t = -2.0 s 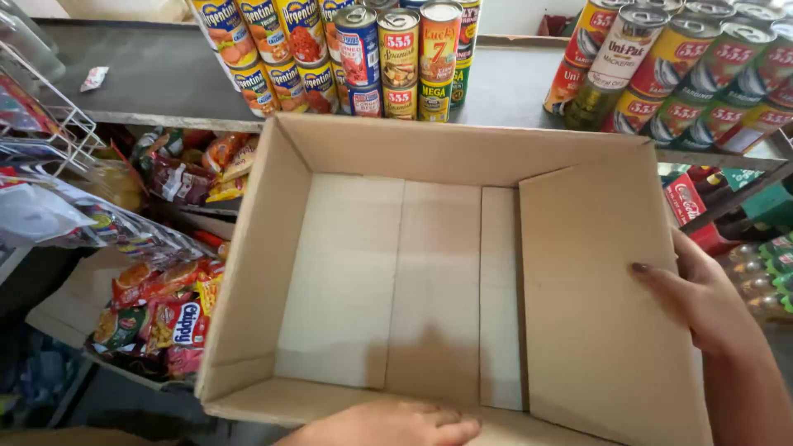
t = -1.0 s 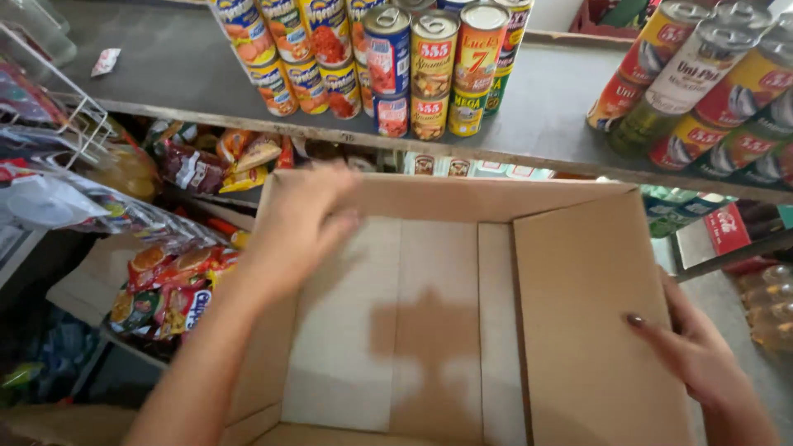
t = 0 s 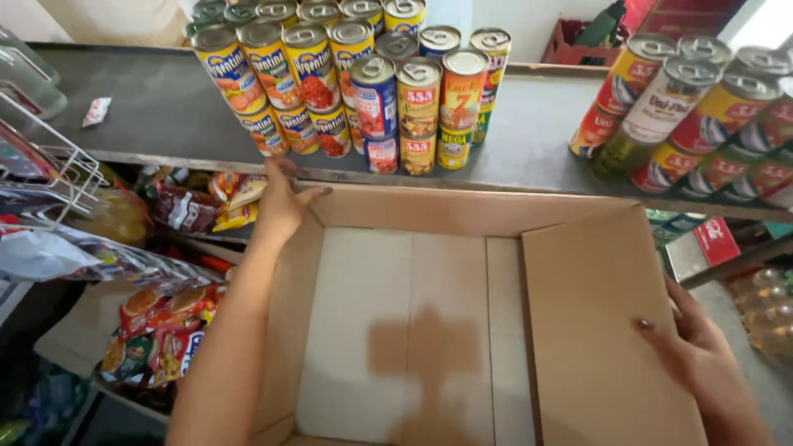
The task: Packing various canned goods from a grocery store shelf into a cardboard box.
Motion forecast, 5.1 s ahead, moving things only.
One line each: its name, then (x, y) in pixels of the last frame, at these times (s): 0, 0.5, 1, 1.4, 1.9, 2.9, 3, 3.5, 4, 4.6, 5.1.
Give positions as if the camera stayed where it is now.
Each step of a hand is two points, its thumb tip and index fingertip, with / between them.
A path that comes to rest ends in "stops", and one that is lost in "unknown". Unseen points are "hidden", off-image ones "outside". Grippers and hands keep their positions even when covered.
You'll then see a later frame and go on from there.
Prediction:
open cardboard box: (465, 332) (464, 311) (468, 309) (470, 319) (470, 319) (470, 319) (470, 319) (470, 319) (470, 319) (447, 333) (459, 343)
brown 555 Spanish sardines can: (419, 98) (419, 98) (419, 98) (419, 98) (419, 98) (450, 179) (464, 218) (444, 272) (441, 276) (438, 281) (435, 280)
orange Lucky 7 can: (462, 90) (462, 90) (462, 90) (462, 90) (462, 90) (510, 193) (514, 241) (510, 272) (467, 311) (476, 305) (470, 304)
left hand: (325, 194)/(293, 169) (338, 186)/(299, 155) (344, 187)/(306, 164) (388, 149)/(367, 131) (411, 107)/(411, 54) (455, 202)/(447, 167) (465, 236)/(461, 199) (442, 288)/(449, 263) (447, 300)/(471, 261) (464, 335)/(490, 308) (459, 333)/(491, 309)
right hand: (644, 326)/(649, 280) (645, 331)/(659, 283) (645, 332)/(656, 286) (723, 265)/(730, 241) (566, 132)/(576, 67) (514, 198)/(536, 152) (515, 246)/(520, 202) (529, 293)/(514, 254) (511, 325)/(507, 283) (511, 323)/(532, 315) outside

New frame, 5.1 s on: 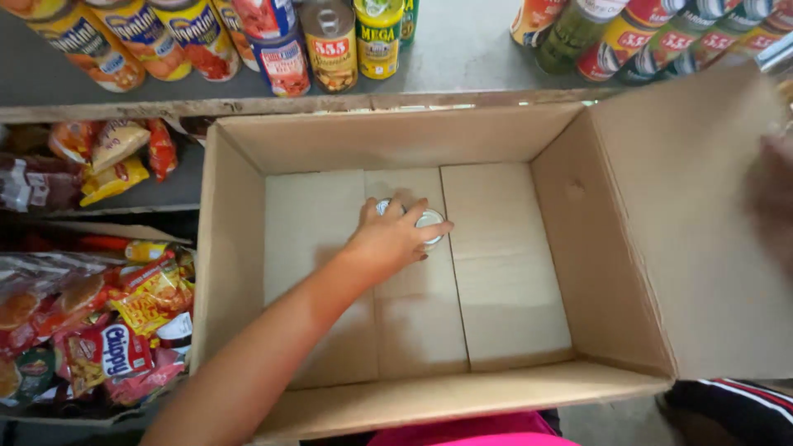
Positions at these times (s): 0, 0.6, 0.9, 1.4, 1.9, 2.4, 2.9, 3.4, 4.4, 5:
open cardboard box: (419, 266) (424, 265) (419, 252) (424, 263) (423, 254) (428, 223) stops
brown 555 Spanish sardines can: (385, 209) (388, 210) (382, 196) (385, 202) (382, 191) (386, 201) (390, 211) (412, 218) (392, 165) (380, 148)
orange Lucky 7 can: (429, 228) (430, 225) (427, 212) (429, 221) (427, 211) (419, 210) (417, 227) (446, 237) (424, 169) (421, 138)
blue Purefoods corned beef can: (265, 17) (265, 17) (265, 17) (265, 17) (265, 17) (265, 17) (265, 17) (265, 17) (265, 17) outside
left hand: (421, 259)/(451, 228) (414, 243)/(447, 226) (404, 234)/(447, 218) (421, 241)/(451, 223) (422, 235)/(450, 208) (382, 217)/(404, 184) (380, 227)/(391, 184) (401, 243)/(412, 205) (380, 177)/(392, 146) outside
right hand: (732, 225)/(732, 196) (606, 248)/(589, 224) (617, 257)/(601, 234) (620, 258)/(608, 244) (608, 241)/(595, 230) (552, 199)/(558, 147) (420, 242)/(416, 212) (452, 252)/(438, 214) (426, 186)/(435, 151) (417, 50)/outside

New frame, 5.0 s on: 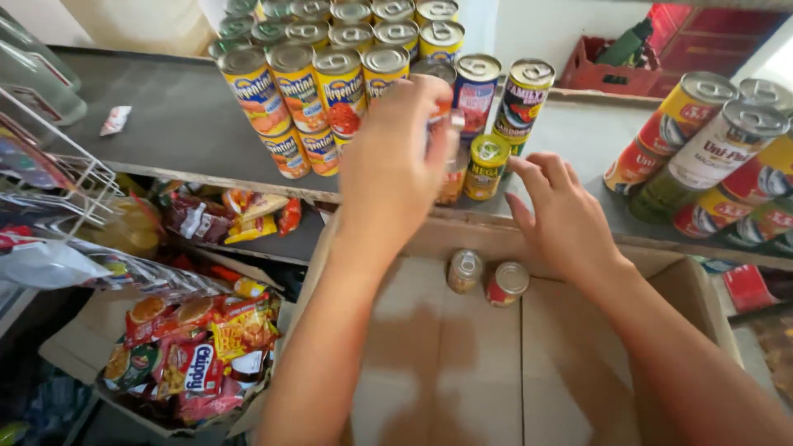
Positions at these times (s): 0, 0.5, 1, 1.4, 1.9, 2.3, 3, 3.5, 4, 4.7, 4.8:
blue Purefoods corned beef can: (410, 146) (413, 130) (513, 223) (582, 309) (544, 292) (544, 300) (526, 281) (517, 280) stops
blue Purefoods corned beef can: (407, 188) (409, 185) (403, 174) (498, 204) (440, 279) (448, 289) (453, 291) (497, 319) (563, 305) (545, 296) (545, 296)
left hand: (458, 132)/(446, 103) (405, 183)/(368, 157) (419, 187)/(380, 166) (511, 209)/(475, 163) (443, 296)/(429, 267) (445, 301)/(428, 275) (452, 307)/(436, 282) (492, 337)/(479, 303) (443, 301)/(444, 271) (441, 224)/(449, 166) (437, 234)/(447, 176)
right hand: (512, 201)/(513, 160) (414, 163)/(429, 119) (499, 220)/(519, 165) (580, 315)/(575, 281) (544, 307)/(552, 264) (528, 320)/(534, 312) (531, 296)/(543, 276) (508, 351)/(507, 296) (568, 332)/(580, 328) (516, 232)/(518, 181) (510, 232)/(513, 176)

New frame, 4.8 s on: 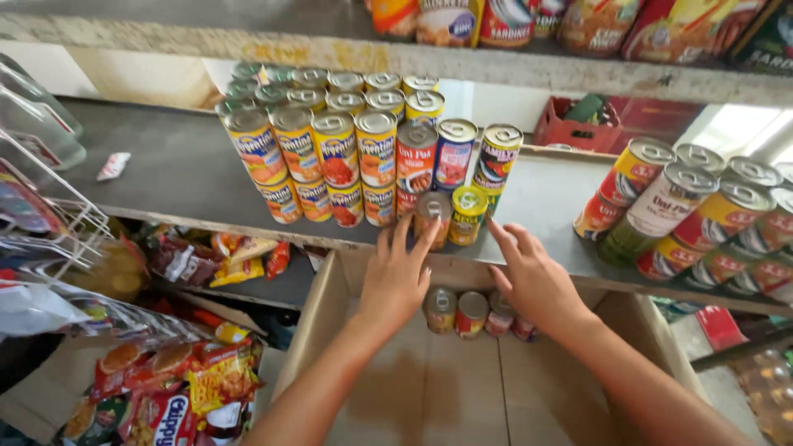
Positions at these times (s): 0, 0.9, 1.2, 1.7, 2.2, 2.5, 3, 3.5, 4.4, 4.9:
open cardboard box: (477, 369) (477, 369) (477, 369) (477, 369) (477, 369) (477, 369) (477, 369) (477, 369) outside outside
brown 555 Spanish sardines can: (432, 219) (432, 219) (430, 232) (432, 235) (461, 361) (458, 356) (431, 342) (451, 342) (453, 353) (453, 353)
yellow Mega sardines can: (467, 216) (467, 216) (471, 220) (495, 249) (502, 374) (491, 360) (494, 355) (470, 348) (490, 369) (490, 369)
left hand: (427, 272)/(435, 219) (423, 271)/(430, 222) (436, 268)/(430, 244) (432, 267)/(439, 248) (461, 367)/(472, 325) (446, 375)/(472, 336) (422, 355)/(446, 316) (445, 355)/(458, 319) unknown
right hand: (493, 270)/(494, 219) (489, 266)/(486, 212) (490, 262)/(488, 215) (496, 283)/(513, 268) (505, 386)/(494, 339) (500, 381)/(480, 329) (499, 371)/(490, 331) (478, 359)/(470, 321) (520, 318)/(526, 282) (550, 297)/(545, 286)

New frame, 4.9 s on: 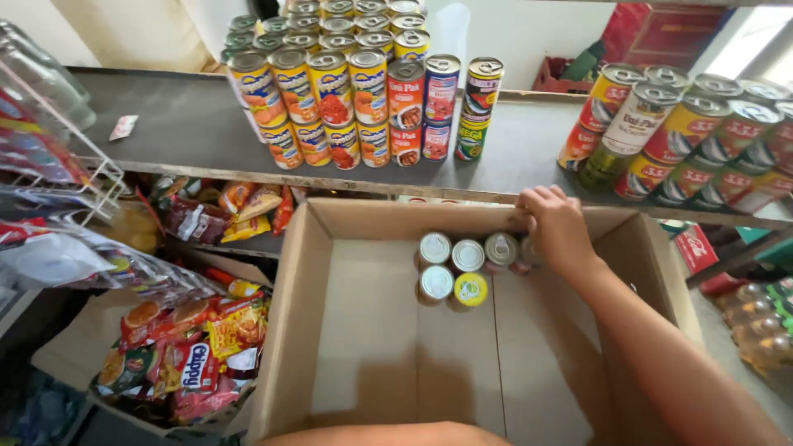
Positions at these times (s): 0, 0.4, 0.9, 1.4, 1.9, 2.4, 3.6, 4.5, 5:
open cardboard box: (471, 332) (476, 321) (483, 317) (479, 321) (475, 353) stops
black Family's Brand sardines can: (483, 85) (483, 85) (483, 85) (483, 85) (483, 85) (476, 84) (471, 248) (546, 268) (538, 286)
green Mega sardines can with yellow lid: (472, 136) (472, 136) (472, 136) (472, 136) (472, 136) (469, 142) (518, 301) (510, 299) (510, 299)
right hand: (527, 223)/(522, 212) (546, 216)/(541, 209) (533, 223)/(537, 214) (534, 213)/(553, 196) (521, 168)/(538, 118) (457, 137)/(488, 93) (514, 307)/(513, 270) (530, 288)/(537, 234) (535, 298)/(541, 260)

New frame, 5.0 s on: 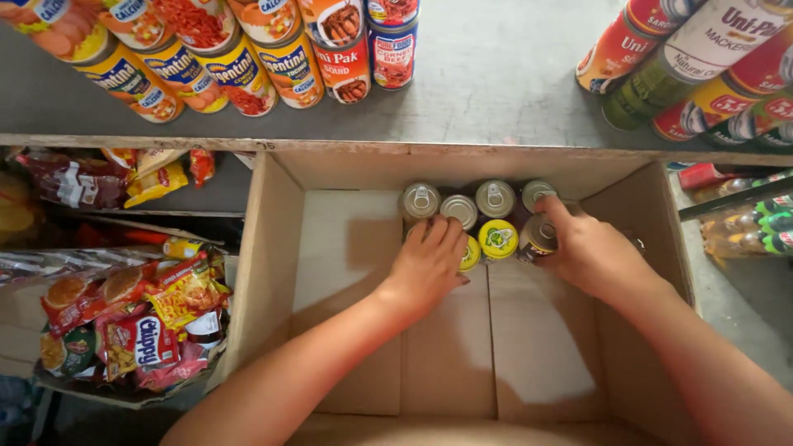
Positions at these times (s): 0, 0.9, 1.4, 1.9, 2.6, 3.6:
black Family's Brand sardines can: (538, 239) (526, 241) (527, 233) (529, 249) (559, 256) (559, 256)
left hand: (462, 281)/(456, 233) (462, 273)/(474, 229) (456, 255)/(486, 221) (481, 301)/(512, 258) (359, 208)/(315, 157) (252, 169)/(228, 181)
right hand: (536, 260)/(544, 209) (527, 255)/(538, 197) (546, 236)/(545, 195) (541, 254)/(543, 204) (655, 244)/(712, 206) (678, 175)/(699, 172)

